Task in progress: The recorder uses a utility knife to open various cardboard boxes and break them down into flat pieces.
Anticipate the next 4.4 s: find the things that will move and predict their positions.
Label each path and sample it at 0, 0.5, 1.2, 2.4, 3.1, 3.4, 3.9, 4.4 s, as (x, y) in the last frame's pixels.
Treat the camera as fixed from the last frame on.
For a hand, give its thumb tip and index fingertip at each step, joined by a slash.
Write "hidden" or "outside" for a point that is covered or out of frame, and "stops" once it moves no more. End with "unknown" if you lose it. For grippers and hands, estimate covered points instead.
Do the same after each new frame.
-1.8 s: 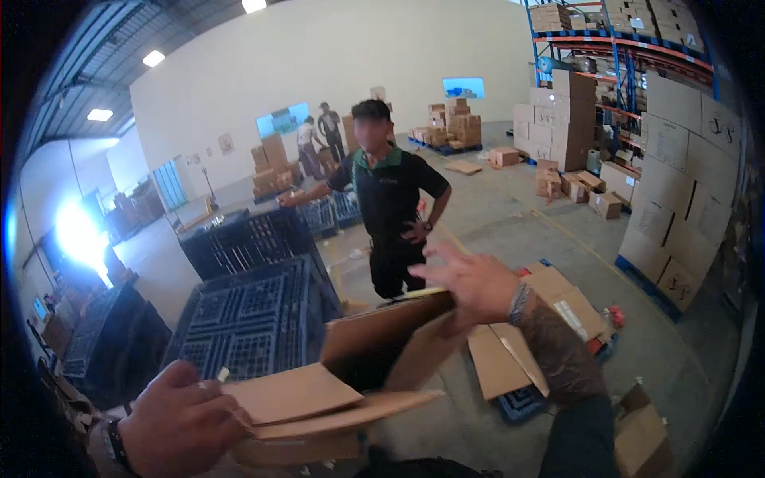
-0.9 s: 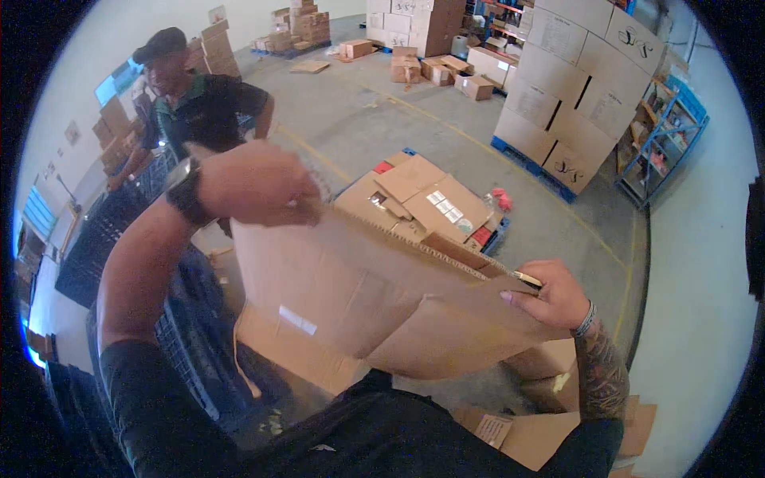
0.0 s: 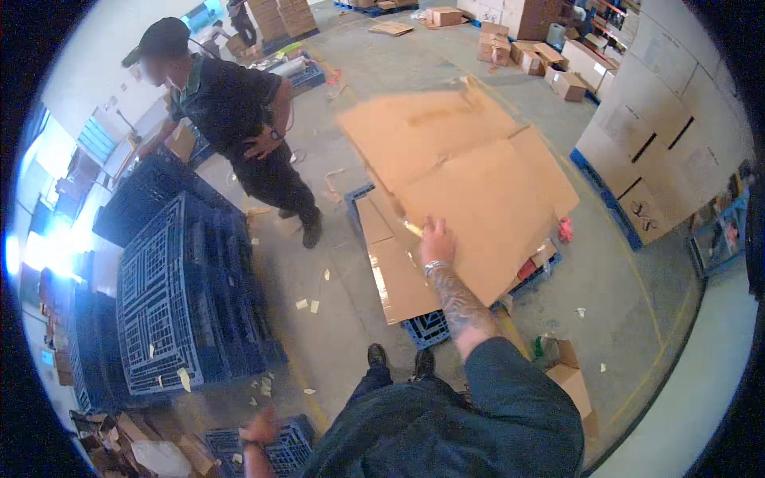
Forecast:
plain brown cardboard box: (464, 179) (130, 389) stops
Hot Lava printed cardboard box: hidden outside outside outside outside outside outside (121, 438)
yellow utility knife: (414, 228) (375, 335) (386, 341) hidden (276, 434) (298, 462) (245, 439) (176, 387)
left hand: (279, 422)/(272, 417) (346, 476)/(339, 468) (326, 460)/(328, 461) (302, 443)/(309, 442) outside outside outside outside
right hand: (430, 232)/(431, 215) (381, 340)/(383, 336) (394, 349)/(401, 345) (229, 269)/(229, 266) (282, 436)/(282, 430) (303, 465)/(305, 460) (251, 443)/(251, 437) (178, 395)/(184, 393)

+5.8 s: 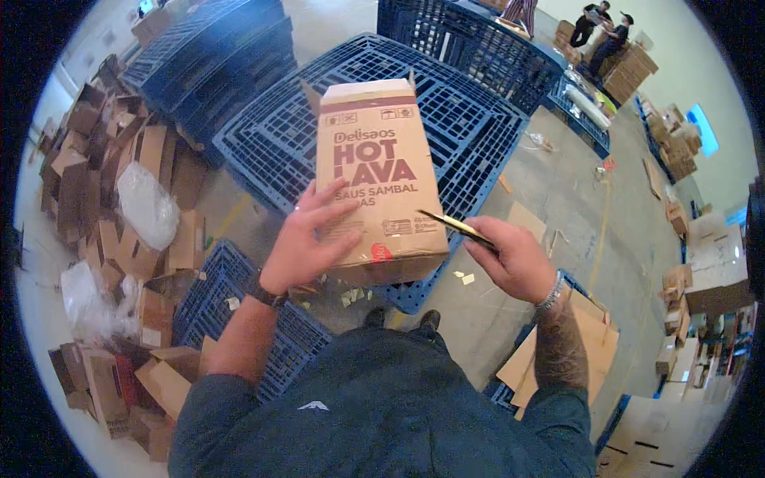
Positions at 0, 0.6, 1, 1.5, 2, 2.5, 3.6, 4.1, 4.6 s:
Hot Lava printed cardboard box: (378, 179) (344, 184) (332, 180) (335, 182) (358, 184) (355, 182) (392, 195) (387, 182) (392, 188)
yellow utility knife: (458, 228) (399, 257) (396, 255) (398, 255) (489, 231) (456, 259) (461, 199) (432, 189) (494, 167)
left hand: (348, 240)/(349, 191) (363, 280)/(368, 206) (358, 282)/(368, 207) (359, 281)/(368, 205) (358, 270)/(363, 205) (404, 265)/(405, 247) (343, 253)/(338, 220) (374, 302)/(374, 277) (384, 219)/(386, 201)
right hand: (472, 244)/(467, 227) (431, 263)/(421, 247) (427, 261)/(419, 247) (431, 259)/(425, 247) (519, 245)/(514, 235) (494, 274)/(487, 259) (454, 238)/(469, 200) (402, 237)/(434, 192) (487, 193)/(496, 172)

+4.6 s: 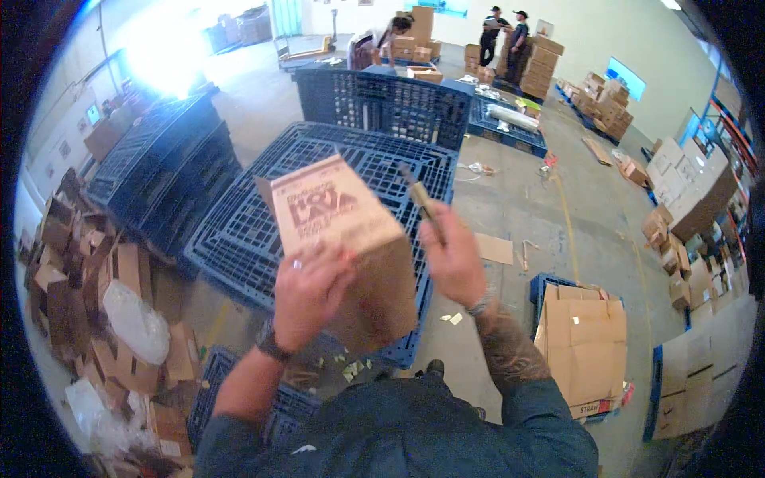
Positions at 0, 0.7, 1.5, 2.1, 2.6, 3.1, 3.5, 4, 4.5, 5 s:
Hot Lava printed cardboard box: (344, 245) (348, 236) (351, 232) (344, 215) (330, 206) (324, 205) (327, 205) (333, 208) (329, 216) (319, 213)
yellow utility knife: (423, 203) (375, 202) (376, 227) (400, 286) (414, 290) (400, 280) (384, 293) (414, 304) (353, 278) (345, 268)
left hand: (350, 276)/(347, 261) (344, 184)/(340, 180) (332, 168)/(328, 166) (289, 130)/(289, 130) (269, 118)/(269, 124) (264, 119)/(263, 126) (267, 123)/(265, 127) (222, 129)/(245, 147) (219, 141)/(250, 160) (195, 143)/(216, 169)
right hand: (424, 226)/(427, 206) (389, 226)/(387, 200) (392, 259)/(390, 229) (420, 314)/(415, 291) (414, 300)/(409, 298) (397, 290)/(393, 295) (382, 303)/(381, 306) (418, 312)/(417, 320) (352, 298)/(339, 262) (363, 279)/(355, 267)

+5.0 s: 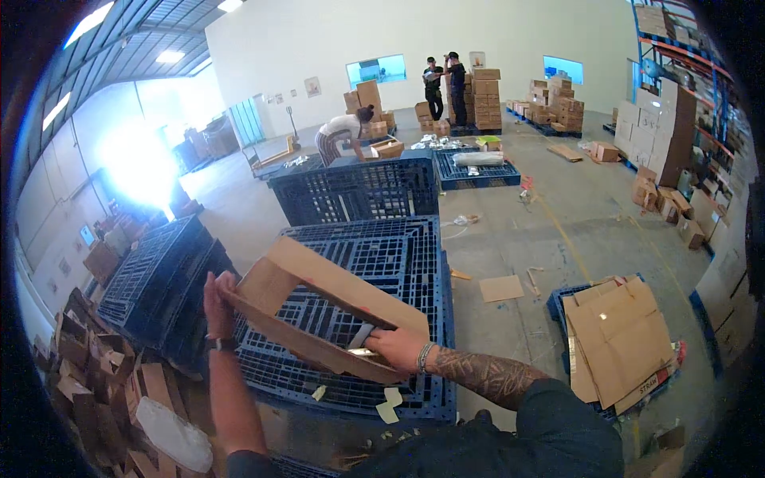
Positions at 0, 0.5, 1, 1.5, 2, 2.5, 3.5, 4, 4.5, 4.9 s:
Hot Lava printed cardboard box: (325, 311) (317, 347) (318, 341) (316, 340) (360, 326) (382, 352) (648, 244) (614, 336) stops
yellow utility knife: (362, 351) (332, 397) (334, 396) (355, 380) (426, 284) (466, 343) (681, 275) (602, 369) (582, 361) (584, 358)
left hand: (205, 271)/(228, 291) (270, 397)/(247, 361) (275, 362)/(260, 346) (244, 367)/(250, 343) (285, 393)/(290, 369) (287, 364)/(302, 354) (519, 251)/(524, 233) (515, 338)/(503, 322) (455, 449)/(450, 444) (479, 409)/(472, 407)
right hand: (380, 356)/(370, 348) (344, 393)/(344, 388) (345, 395)/(348, 391) (377, 372)/(374, 366) (432, 295)/(441, 275) (491, 338)/(492, 333) (688, 285)/(690, 276) (602, 371)/(605, 363) (584, 365)/(583, 369) (584, 363)/(586, 364)

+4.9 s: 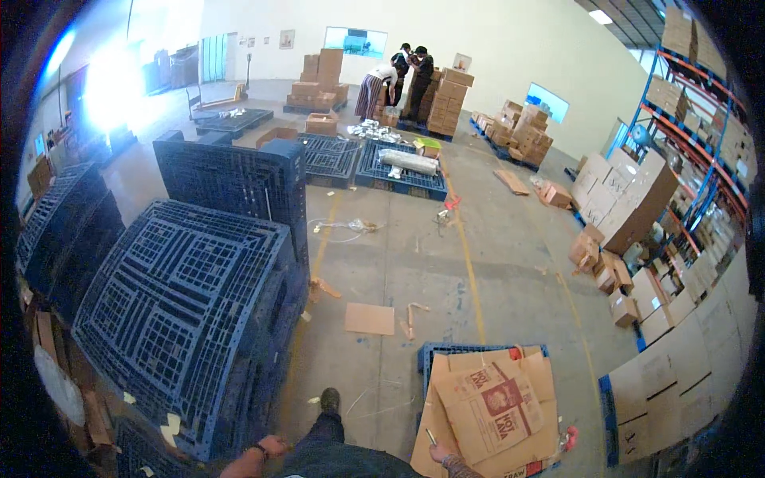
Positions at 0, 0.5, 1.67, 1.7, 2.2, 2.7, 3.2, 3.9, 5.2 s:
yellow utility knife: (432, 439) (433, 380) (450, 266) (452, 270) hidden hidden hidden (493, 203) (488, 194)
left hand: (292, 453)/(290, 445) (299, 351)/(293, 350) (347, 296)/(343, 298) (344, 300)/(341, 302) (406, 208)/(401, 211) (412, 222)/(405, 226) (417, 209)/(414, 214) (430, 209)/(426, 214) (446, 201)/(443, 208)
right hand: (429, 446)/(433, 445) (435, 383)/(442, 389) (454, 268)/(457, 274) (453, 271)/(457, 279) (479, 293)/(480, 301) (492, 239)/(493, 246) (494, 216)/(496, 217) (494, 204)/(495, 208) (490, 194)/(491, 198)

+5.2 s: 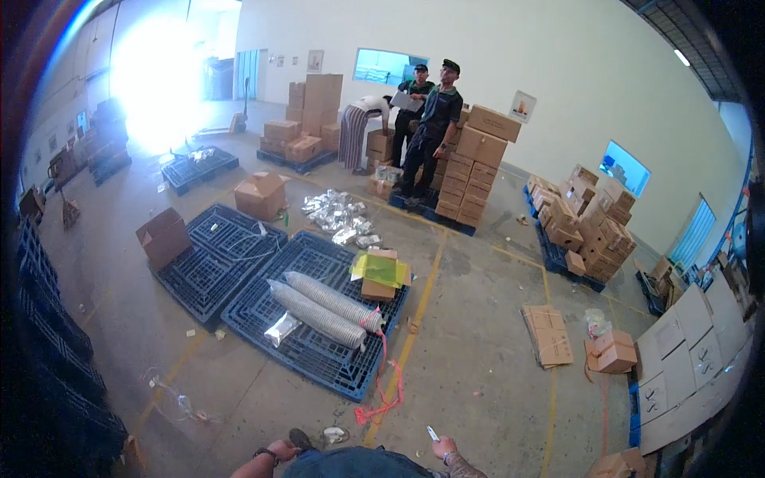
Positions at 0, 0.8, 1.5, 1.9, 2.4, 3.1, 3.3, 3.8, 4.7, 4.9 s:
yellow utility knife: (433, 435) (424, 434) (421, 366) (410, 362) (395, 356) (429, 444) (423, 440) (416, 438) (420, 436) (422, 430)
left hand: (301, 447)/(294, 452) (303, 447)/(295, 449) (307, 451)/(301, 450) (307, 439)/(303, 434) (293, 460)/(288, 459) (309, 454)/(302, 448) (294, 451)/(288, 452) (300, 458)/(292, 459) (305, 452)/(298, 454) (305, 451)/(298, 452)
right hand: (432, 440)/(435, 443) (422, 440)/(424, 443) (417, 382)/(420, 383) (459, 138)/(462, 136) (397, 364)/(400, 369) (426, 440)/(428, 444) (421, 451)/(423, 454) (420, 442)/(424, 445) (423, 440)/(427, 443) (423, 437)/(429, 439)

